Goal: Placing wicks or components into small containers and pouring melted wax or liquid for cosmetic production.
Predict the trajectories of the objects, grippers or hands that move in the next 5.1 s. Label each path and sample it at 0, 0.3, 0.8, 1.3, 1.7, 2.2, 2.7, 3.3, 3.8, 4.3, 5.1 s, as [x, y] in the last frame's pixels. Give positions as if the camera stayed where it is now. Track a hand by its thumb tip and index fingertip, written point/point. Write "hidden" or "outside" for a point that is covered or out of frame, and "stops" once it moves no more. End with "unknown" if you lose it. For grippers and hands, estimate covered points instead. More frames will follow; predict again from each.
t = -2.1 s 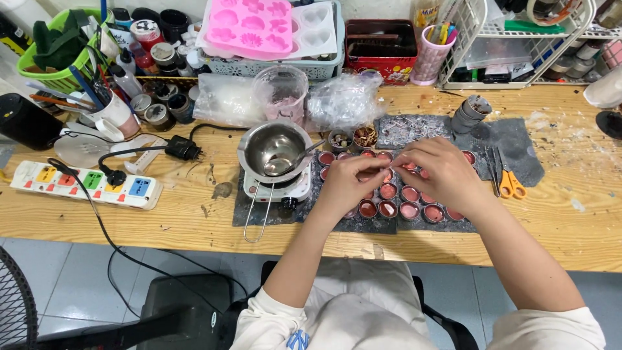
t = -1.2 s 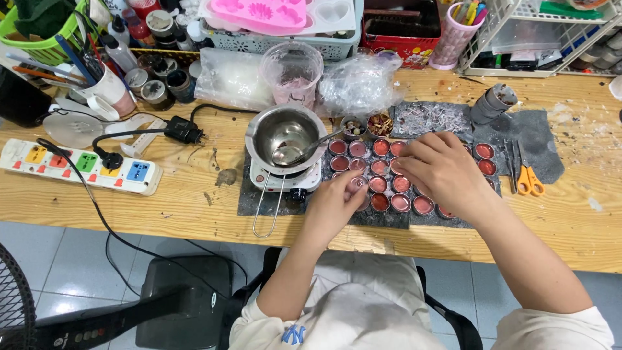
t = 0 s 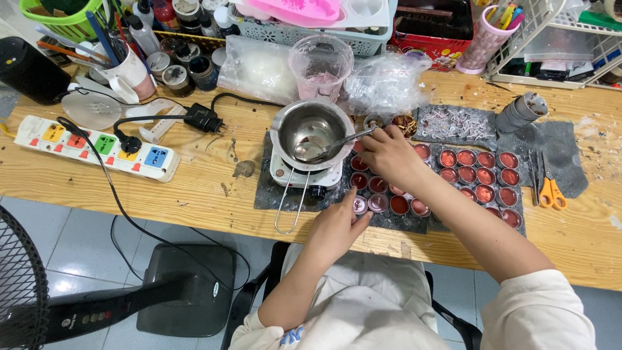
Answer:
small candle wick: hidden hidden hidden hidden hidden [453, 122] [432, 168] [428, 165] [422, 168] [421, 176] [422, 163]
left hand: [369, 216]/[351, 186] [379, 210]/[364, 180] [434, 155]/[427, 133] [431, 150]/[426, 149] [430, 151]/[425, 150] [455, 148]/[448, 130] [425, 175]/[426, 177] [428, 166]/[424, 160] [429, 169]/[433, 154] [427, 176]/[432, 164] [424, 167]/[429, 148]
right hand: [372, 164]/[364, 158] [440, 123]/[441, 114] [438, 128]/[434, 121] [441, 122]/[438, 120] [440, 107]/[442, 103] [463, 118]/[461, 116] [442, 168]/[452, 166] [433, 177]/[438, 164] [430, 176]/[429, 163] [430, 179]/[423, 170] [427, 170]/[429, 160]

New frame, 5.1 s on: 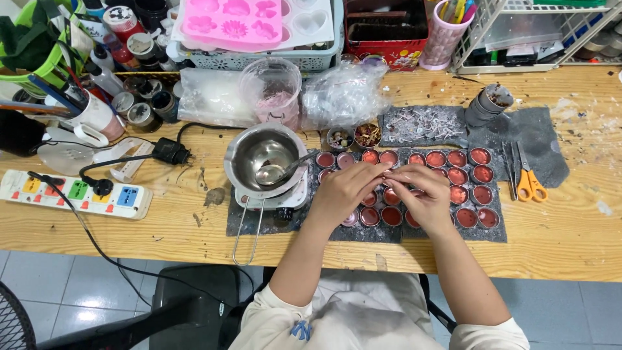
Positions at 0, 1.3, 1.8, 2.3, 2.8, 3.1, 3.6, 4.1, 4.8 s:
small candle wick: [385, 175] [383, 173] [376, 182] [348, 175] stops
left hand: [382, 182]/[384, 163] [375, 189]/[381, 157] [363, 202]/[358, 180] [342, 220]/[338, 203] [340, 223]/[338, 204] [340, 222]/[338, 204] [340, 223]/[336, 204] [344, 222]/[341, 202] [411, 155]/[408, 146]
right hand: [389, 183]/[389, 173] [390, 182]/[392, 175] [382, 187]/[383, 179] [354, 157]/[357, 152] [351, 158]/[352, 152] [350, 159]/[349, 155] [348, 154]/[351, 153] [352, 156]/[353, 151] [432, 131]/[429, 123]

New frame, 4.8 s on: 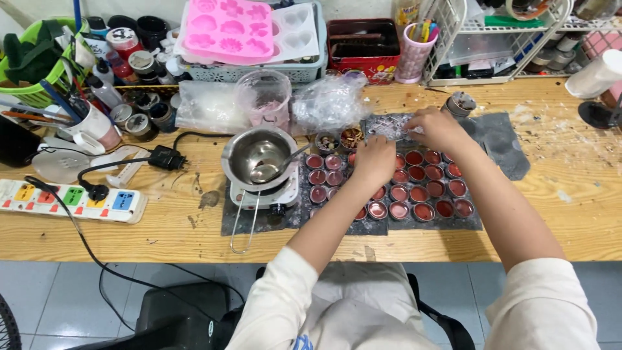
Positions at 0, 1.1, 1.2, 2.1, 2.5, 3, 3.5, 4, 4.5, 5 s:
small candle wick: hidden hidden hidden [383, 166] [373, 179] [359, 177] [344, 170] [331, 164] [321, 159] [321, 159]
left hand: [392, 156]/[390, 149] [390, 147]/[389, 142] [391, 146]/[392, 139] [375, 175]/[376, 166] [368, 187]/[369, 173] [354, 197]/[349, 176] [334, 217]/[332, 203] [333, 216]/[332, 209] [337, 216]/[335, 207] [380, 165]/[376, 154]
right hand: [410, 136]/[407, 129] [410, 104]/[409, 102] [413, 104]/[412, 102] [386, 179]/[392, 166] [377, 191]/[374, 177] [362, 186]/[362, 175] [320, 161]/[321, 151] [319, 159]/[317, 149] [347, 137]/[348, 130] [410, 142]/[403, 131]

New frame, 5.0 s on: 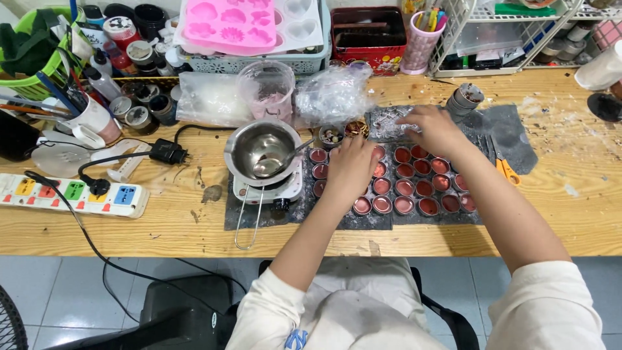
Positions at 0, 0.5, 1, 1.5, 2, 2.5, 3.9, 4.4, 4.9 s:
small candle wick: hidden hidden hidden hidden hidden hidden hidden [408, 127] [382, 167]
left hand: [377, 158]/[373, 146] [379, 130]/[377, 129] [377, 129]/[373, 128] [378, 129]/[376, 131] [378, 134]/[376, 134] [379, 134]/[376, 133] [386, 132]/[381, 127] [388, 135]/[390, 126] [378, 171]/[380, 162]
right hand: [408, 134]/[400, 122] [386, 126]/[381, 117] [382, 119]/[377, 113] [385, 114]/[383, 111] [388, 109]/[384, 106] [389, 101]/[388, 99] [404, 114]/[406, 109] [416, 130]/[414, 123] [379, 179]/[385, 171]

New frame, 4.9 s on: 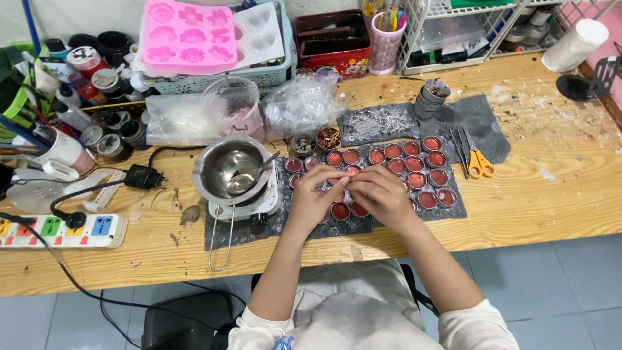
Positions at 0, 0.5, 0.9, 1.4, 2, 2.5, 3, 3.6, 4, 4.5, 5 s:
small candle wick: [349, 179] [355, 188] [352, 187] [351, 184] [344, 187] [343, 188] [345, 183] [344, 184] [343, 184] [350, 176] [332, 178]
left hand: [346, 183]/[347, 173] [338, 181]/[337, 178] [345, 186]/[343, 183] [345, 190]/[344, 187] [342, 193]/[341, 178] [342, 194]/[341, 170] [334, 191]/[331, 166] [338, 192]/[340, 178] [338, 193]/[340, 179] [327, 181]/[325, 167] [324, 185]/[323, 177]
right hand: [346, 191]/[350, 183] [355, 194]/[357, 190] [354, 188]/[355, 180] [351, 189]/[351, 175] [347, 191]/[347, 180] [346, 192]/[347, 181] [351, 187]/[352, 180] [349, 188]/[350, 181] [349, 190]/[350, 181] [358, 181]/[357, 174] [337, 182]/[337, 174]

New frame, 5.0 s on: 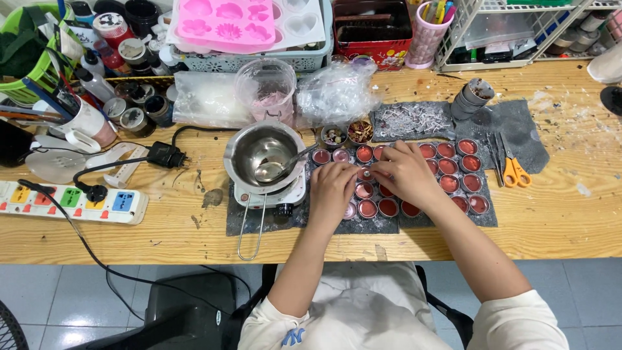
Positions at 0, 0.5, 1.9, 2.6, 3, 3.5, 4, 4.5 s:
steel melting pot with wire handle: [264, 157] [264, 157] [260, 158] [359, 151] [465, 158] [501, 165] [506, 164] [495, 163]
metal spoon: [286, 164] [286, 164] [281, 166] [389, 156] [505, 169] [544, 185] [550, 192] [537, 186]
left hand: [357, 179]/[357, 171] [356, 182]/[358, 171] [268, 224]/[245, 218] [333, 228]/[322, 226] [420, 212]/[406, 207] [449, 202]/[440, 198] [441, 200]/[442, 199] [449, 201]/[441, 193]
right hand: [372, 178]/[373, 170] [372, 178]/[371, 170] [302, 157]/[294, 149] [420, 182]/[416, 175] [563, 189]/[555, 190] [590, 210]/[581, 207] [588, 214]/[580, 212] [583, 211]/[576, 204]

